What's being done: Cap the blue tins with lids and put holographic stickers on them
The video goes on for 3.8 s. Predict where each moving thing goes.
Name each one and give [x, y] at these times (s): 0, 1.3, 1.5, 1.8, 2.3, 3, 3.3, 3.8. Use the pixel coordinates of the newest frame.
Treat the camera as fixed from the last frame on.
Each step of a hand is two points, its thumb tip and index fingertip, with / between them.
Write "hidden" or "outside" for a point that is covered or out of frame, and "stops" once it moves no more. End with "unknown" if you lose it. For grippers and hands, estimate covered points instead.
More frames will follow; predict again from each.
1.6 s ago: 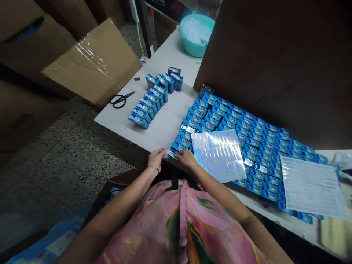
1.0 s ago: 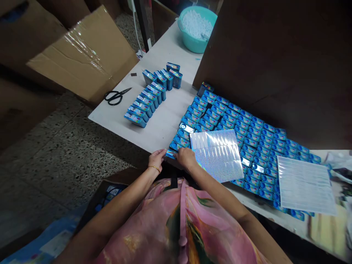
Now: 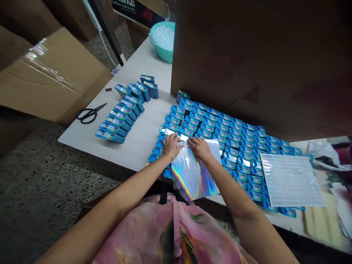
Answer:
holographic sticker: hidden [156, 155] [151, 157] [151, 160] [151, 161] hidden hidden hidden
left hand: [183, 146]/[181, 142] [153, 151]/[153, 148] [147, 152]/[146, 152] [147, 154]/[146, 154] [149, 156]/[148, 156] [179, 143]/[179, 137] [187, 143]/[184, 139] [187, 141]/[187, 136]
right hand: [189, 146]/[187, 140] [158, 160]/[159, 163] [156, 159]/[159, 163] [158, 158]/[161, 161] [155, 159]/[161, 159] [194, 144]/[192, 138] [195, 142]/[192, 137] [200, 144]/[198, 145]

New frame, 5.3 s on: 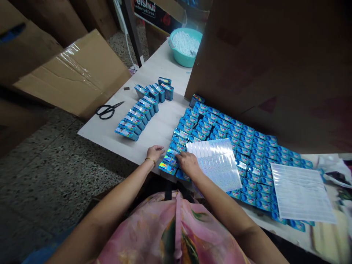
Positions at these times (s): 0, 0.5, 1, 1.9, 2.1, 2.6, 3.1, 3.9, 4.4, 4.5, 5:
holographic sticker sheet: [214, 165] [211, 166] [213, 164] [216, 168] [218, 166] [218, 166] [218, 166] [213, 167] [220, 169] [219, 168] [219, 165]
holographic sticker: hidden hidden hidden [211, 143] [196, 146] [173, 144] [174, 146] [177, 144] stops
holographic sticker: hidden hidden hidden hidden hidden hidden hidden hidden [224, 147] [217, 144] [182, 141]
left hand: [167, 149]/[164, 147] [208, 145]/[207, 141] [209, 144]/[207, 141] [211, 147]/[211, 140] [197, 142]/[196, 138] [170, 141]/[168, 141] [173, 142]/[171, 142] [208, 148]/[210, 140] [212, 147]/[214, 139] [214, 148]/[215, 139] [180, 136]/[178, 135]
right hand: [179, 158]/[177, 154] [217, 143]/[213, 136] [215, 143]/[212, 138] [216, 145]/[212, 144] [201, 145]/[199, 141] [177, 146]/[179, 150] [178, 145]/[182, 145] [218, 142]/[215, 137] [229, 147]/[225, 147] [222, 145]/[218, 146] [185, 144]/[185, 148]

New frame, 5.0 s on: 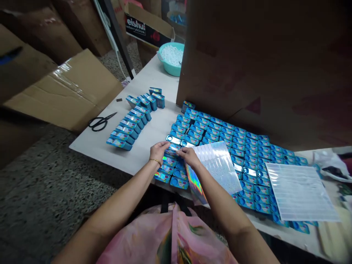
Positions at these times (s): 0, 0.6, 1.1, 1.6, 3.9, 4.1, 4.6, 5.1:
left hand: [171, 143]/[169, 142] [166, 142]/[164, 143] [173, 141]/[175, 138] [205, 156]/[206, 146] unknown
right hand: [176, 151]/[177, 154] [172, 145]/[177, 145] [195, 147]/[191, 142] [216, 149]/[212, 144] [181, 141]/[179, 139] [179, 142]/[176, 139] [178, 144]/[173, 141] [223, 142]/[218, 136]

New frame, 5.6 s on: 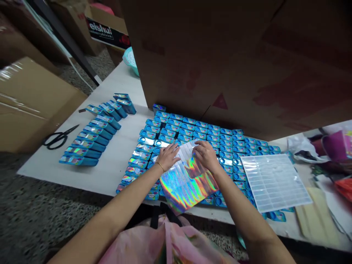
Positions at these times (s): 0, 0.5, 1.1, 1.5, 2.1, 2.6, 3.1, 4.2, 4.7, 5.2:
holographic sticker sheet: [187, 177] [171, 164] [169, 160] [169, 160] [169, 160] [169, 160] [172, 165] [172, 160] stops
holographic sticker: [194, 152] [164, 150] [152, 154] [139, 148] [142, 142] [143, 141] hidden hidden [145, 142] [145, 142]
holographic sticker: hidden hidden hidden hidden hidden hidden hidden [139, 141] [141, 134] [145, 135]
left hand: [179, 159]/[181, 148] [166, 154]/[170, 149] [151, 150]/[156, 145] [131, 142]/[133, 142] [136, 137]/[136, 139] [137, 137]/[137, 135] [161, 141]/[159, 139] [137, 135]/[138, 134] [135, 129]/[134, 132] [141, 134]/[140, 133]
right hand: [194, 150]/[192, 149] [165, 151]/[164, 151] [151, 148]/[151, 146] [141, 149]/[143, 153] [144, 140]/[148, 141] [150, 145]/[148, 142] [165, 135]/[161, 132] [141, 141]/[144, 144] [145, 134]/[147, 136] [149, 134]/[151, 132]

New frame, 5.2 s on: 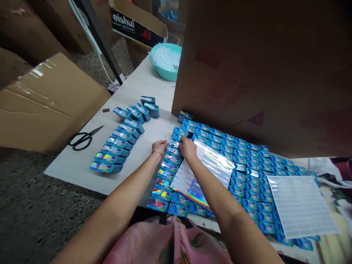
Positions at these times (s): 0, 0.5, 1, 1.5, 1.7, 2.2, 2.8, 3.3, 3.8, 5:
holographic sticker: hidden hidden hidden hidden hidden hidden [210, 145] [196, 144] [175, 142] [179, 136]
left hand: [171, 142]/[168, 140] [192, 149]/[192, 142] [195, 153]/[195, 144] [196, 152]/[195, 144] [196, 152]/[194, 144] [196, 152]/[194, 144] [196, 153]/[194, 144] [195, 146]/[194, 141] [171, 136]/[168, 137] [172, 136]/[172, 134]
right hand: [180, 143]/[180, 141] [200, 142]/[195, 136] [205, 146]/[200, 142] [203, 144]/[198, 140] [201, 143]/[195, 139] [203, 144]/[198, 139] [211, 147]/[207, 146] [197, 145]/[193, 143] [178, 143]/[180, 146] [187, 143]/[182, 138]

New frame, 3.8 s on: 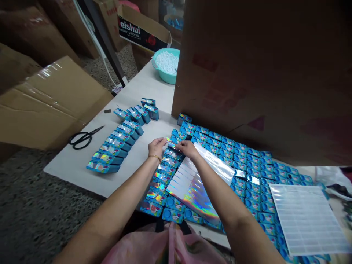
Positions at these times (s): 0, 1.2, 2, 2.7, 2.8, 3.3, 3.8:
holographic sticker sheet: [200, 183] [200, 183] [225, 179] [204, 180] [204, 183] [202, 207] [182, 209]
holographic sticker: [172, 144] [177, 139] [180, 142] hidden hidden hidden hidden
left hand: [168, 138]/[166, 139] [170, 138]/[171, 136] [195, 190]/[192, 174] [185, 167]/[186, 152] [183, 169]/[185, 154] [181, 202]/[186, 200] [169, 178]/[170, 173]
right hand: [176, 145]/[177, 149] [184, 146]/[180, 140] [242, 159]/[243, 158] [242, 190]/[244, 176] [242, 194]/[244, 181] [201, 220]/[204, 200] [231, 228]/[224, 220]

